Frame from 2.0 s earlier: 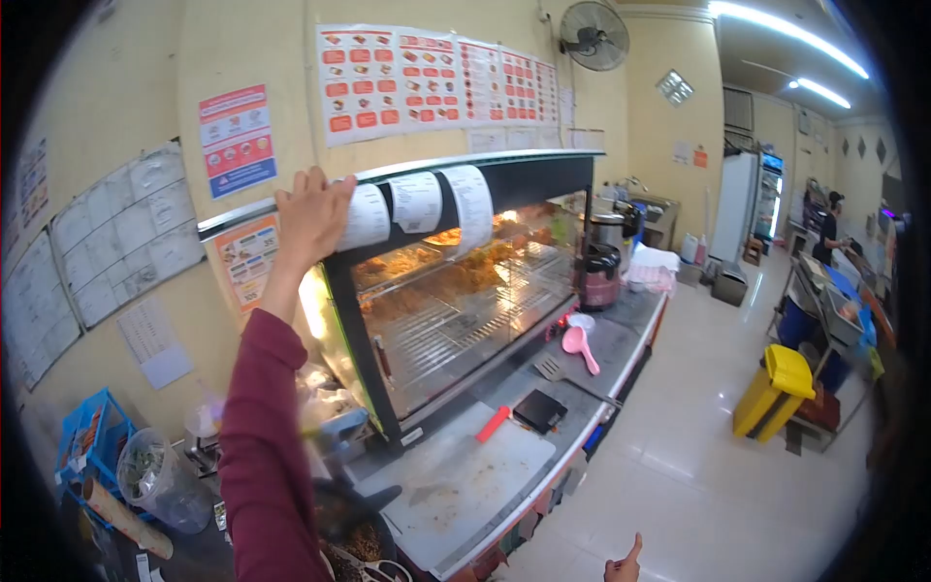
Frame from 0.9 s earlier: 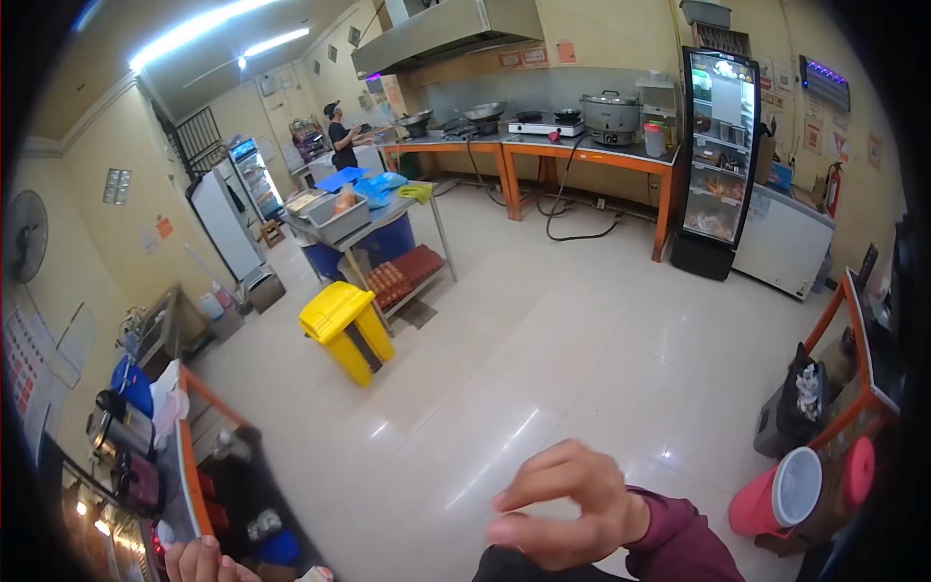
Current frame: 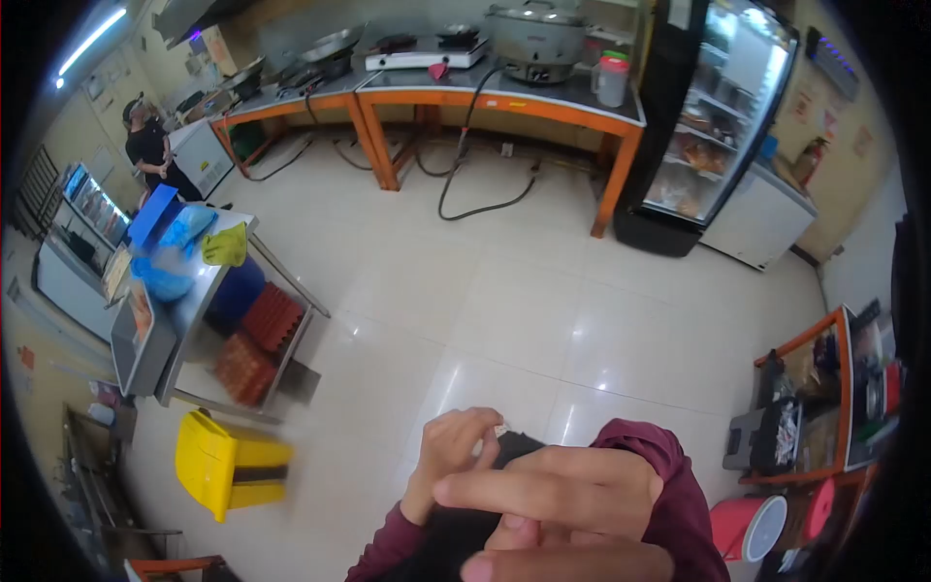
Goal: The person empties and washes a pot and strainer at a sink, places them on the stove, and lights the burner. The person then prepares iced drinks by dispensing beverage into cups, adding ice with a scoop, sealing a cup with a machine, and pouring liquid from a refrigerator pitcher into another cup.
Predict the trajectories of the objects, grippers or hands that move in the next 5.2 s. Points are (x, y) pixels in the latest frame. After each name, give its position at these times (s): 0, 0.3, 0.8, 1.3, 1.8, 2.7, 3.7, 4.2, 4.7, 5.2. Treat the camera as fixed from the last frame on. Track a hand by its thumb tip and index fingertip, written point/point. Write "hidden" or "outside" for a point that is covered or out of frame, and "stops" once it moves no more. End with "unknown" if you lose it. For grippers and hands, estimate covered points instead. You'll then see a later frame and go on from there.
pink cloth: (438, 70) (438, 70) (438, 70) (437, 63) (452, 32) (452, 35) (464, 38) (468, 35) (468, 43) (465, 36)
left hand: (486, 431)/(493, 424) (382, 274)/(382, 269) (423, 84)/(423, 84) (441, 66)/(438, 65) (441, 23)/(444, 20) (456, 12)/(457, 12) (425, 32)/(428, 36) (423, 32)/(426, 35) (425, 30)/(425, 35) (410, 30)/(415, 37)
right hand: outside/(458, 539) (383, 104)/(384, 68) (406, 37)/(398, 33) (453, 64)/(451, 62) (449, 34)/(451, 38) (452, 46)/(460, 47) (466, 28)/(467, 32) stops

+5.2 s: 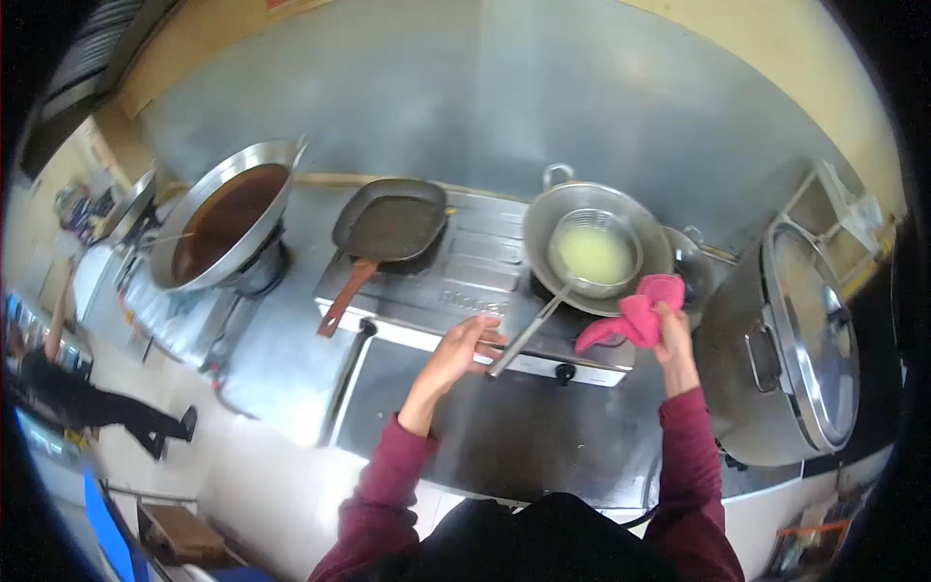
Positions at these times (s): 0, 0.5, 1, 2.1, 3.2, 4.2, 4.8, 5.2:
pink cloth: (640, 314) (676, 376) (685, 437) (651, 477) (651, 476) (647, 480) (650, 521) outside
two-handled metal pot: (596, 247) (614, 303) (637, 366) (622, 416) (620, 414) (617, 419) (608, 462) outside
long-handled wire strainer: (594, 253) (615, 299) (627, 357) (602, 405) (600, 398) (597, 405) (577, 440) outside
left hand: (482, 314)/(495, 328) (367, 333)/(357, 334) (365, 323)/(370, 338) (366, 325)/(355, 333) (362, 323)/(364, 337) (363, 323)/(364, 339) (459, 531)/(472, 543) outside
right hand: (654, 303)/(649, 294) (693, 369)/(688, 363) (695, 437)/(694, 427) (646, 491)/(651, 482) (653, 482)/(661, 477) (643, 489)/(646, 482) (649, 529)/(647, 530) outside

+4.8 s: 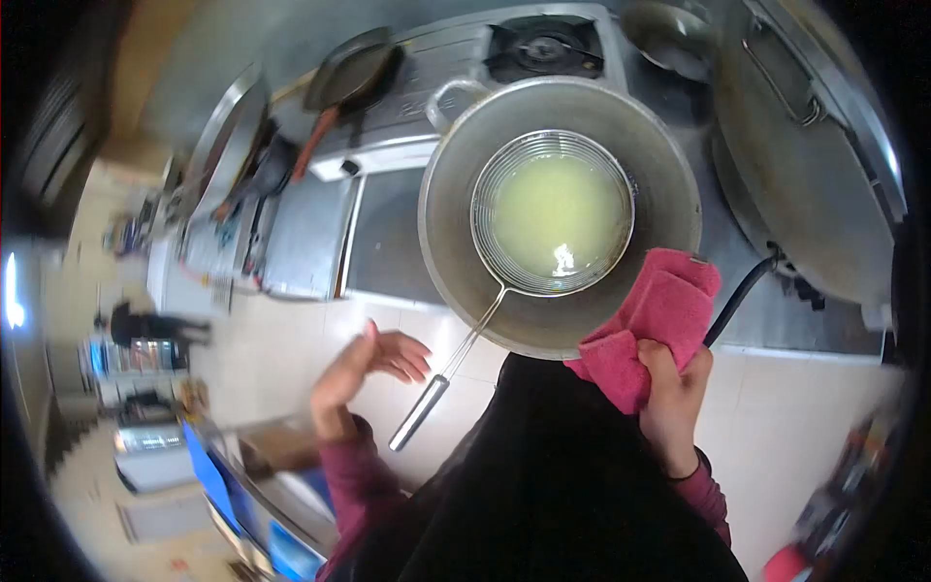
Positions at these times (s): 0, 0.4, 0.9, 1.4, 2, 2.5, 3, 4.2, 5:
pink cloth: (650, 327) (544, 543) outside outside outside outside outside outside outside
two-handled metal pot: (559, 218) (432, 516) outside outside outside outside outside outside outside
long-handled wire strainer: (551, 214) (436, 498) outside outside outside outside outside outside outside
left hand: (366, 319)/(420, 350) outside outside outside outside outside outside outside outside
right hand: (650, 343)/(647, 345) (550, 546)/(547, 548) outside outside outside outside outside outside outside

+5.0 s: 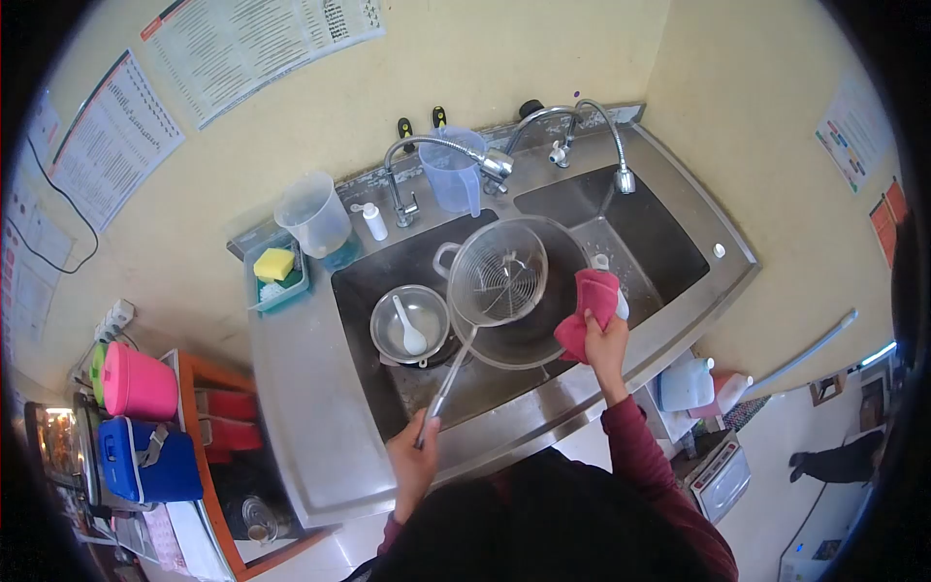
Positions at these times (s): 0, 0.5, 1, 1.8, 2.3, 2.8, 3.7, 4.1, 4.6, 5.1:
pink cloth: (588, 311) (643, 309) (626, 319) (603, 332) (614, 281) (605, 270) (563, 314) stops
two-handled metal pot: (519, 292) (585, 274) (566, 275) (542, 277) (545, 233) (532, 229) (491, 280) (501, 279) (496, 272) (496, 272)
long-handled wire strainer: (498, 274) (442, 324) (482, 308) (548, 280) (550, 235) (536, 229) (496, 281) (507, 280) stops
flexible chrome faucet spout: (448, 144) (448, 144) (448, 144) (448, 144) (448, 144) (455, 143) (434, 185) stops
left hand: (430, 420)/(422, 410) (407, 426)/(425, 431) unknown
right hand: (590, 308)/(591, 312) (636, 329)/(640, 321) unknown

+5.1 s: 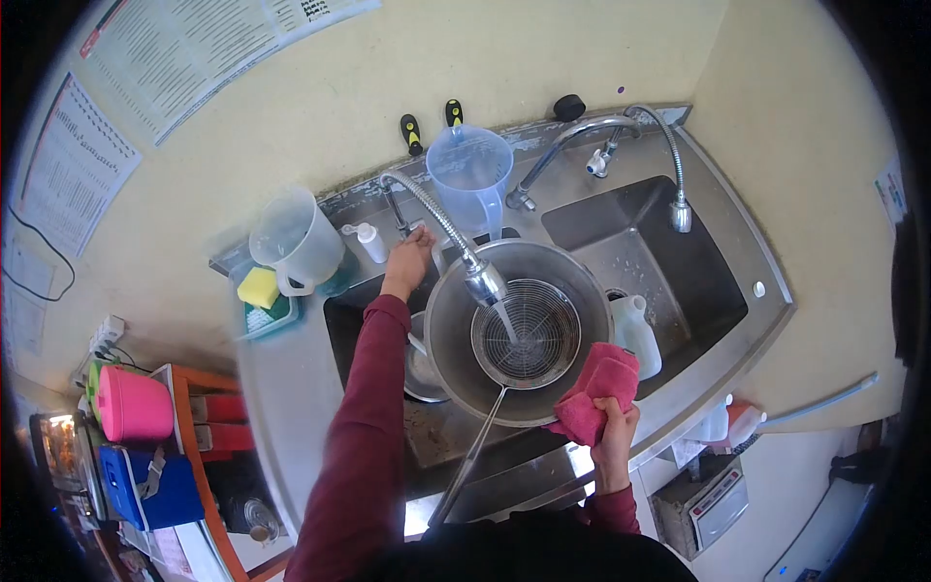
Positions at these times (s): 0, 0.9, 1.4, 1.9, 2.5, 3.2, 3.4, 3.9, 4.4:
pink cloth: (596, 391) (597, 397) (596, 397) (592, 398) (592, 399) (590, 401) (589, 402) (590, 401) (589, 413)
left hand: (429, 246)/(429, 237) (425, 251)/(431, 241) (426, 252)/(430, 241) (426, 253)/(430, 240) (428, 252)/(431, 241) (428, 252)/(431, 238) (427, 252)/(431, 239) (431, 247)/(430, 237) (414, 224)/(416, 214)
right hand: (600, 400)/(604, 393) (598, 405)/(609, 398) (597, 406)/(605, 399) (594, 406)/(602, 400) (594, 409)/(599, 402) (591, 412)/(595, 406) (591, 413)/(595, 406) (591, 412)/(594, 406) (590, 423)/(592, 417)

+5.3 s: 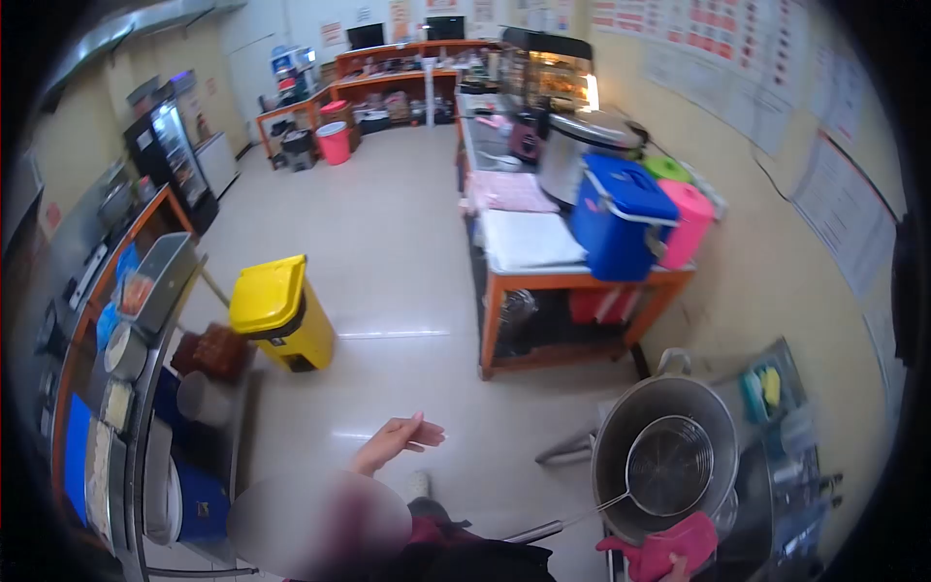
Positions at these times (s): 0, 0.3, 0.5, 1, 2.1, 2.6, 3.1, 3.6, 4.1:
pink cloth: (669, 550) (541, 381) (446, 268) (353, 161) (209, 170) (152, 194) (115, 215) (98, 236) (95, 243)
two-handled metal pot: (665, 463) (513, 304) (423, 228) (324, 162) (192, 182) (138, 206) (104, 225) (87, 245) (86, 252)
long-handled wire strainer: (669, 466) (516, 308) (425, 230) (327, 161) (193, 181) (139, 205) (104, 224) (89, 244) (87, 251)
left hand: (423, 415)/(442, 434) (298, 321)/(318, 334) (272, 248)/(291, 256) (235, 155)/(260, 145) (182, 144)/(188, 137) (134, 179)/(137, 176) (100, 233)/(104, 234) (94, 260)/(96, 261) (99, 258)/(99, 260)
right hand: (668, 546)/(671, 539) (547, 382)/(553, 379) (453, 264)/(459, 265) (354, 159)/(357, 159) (210, 167)/(210, 169) (153, 191)/(153, 192) (115, 213)/(115, 213) (98, 233)/(98, 233) (95, 239)/(95, 240)

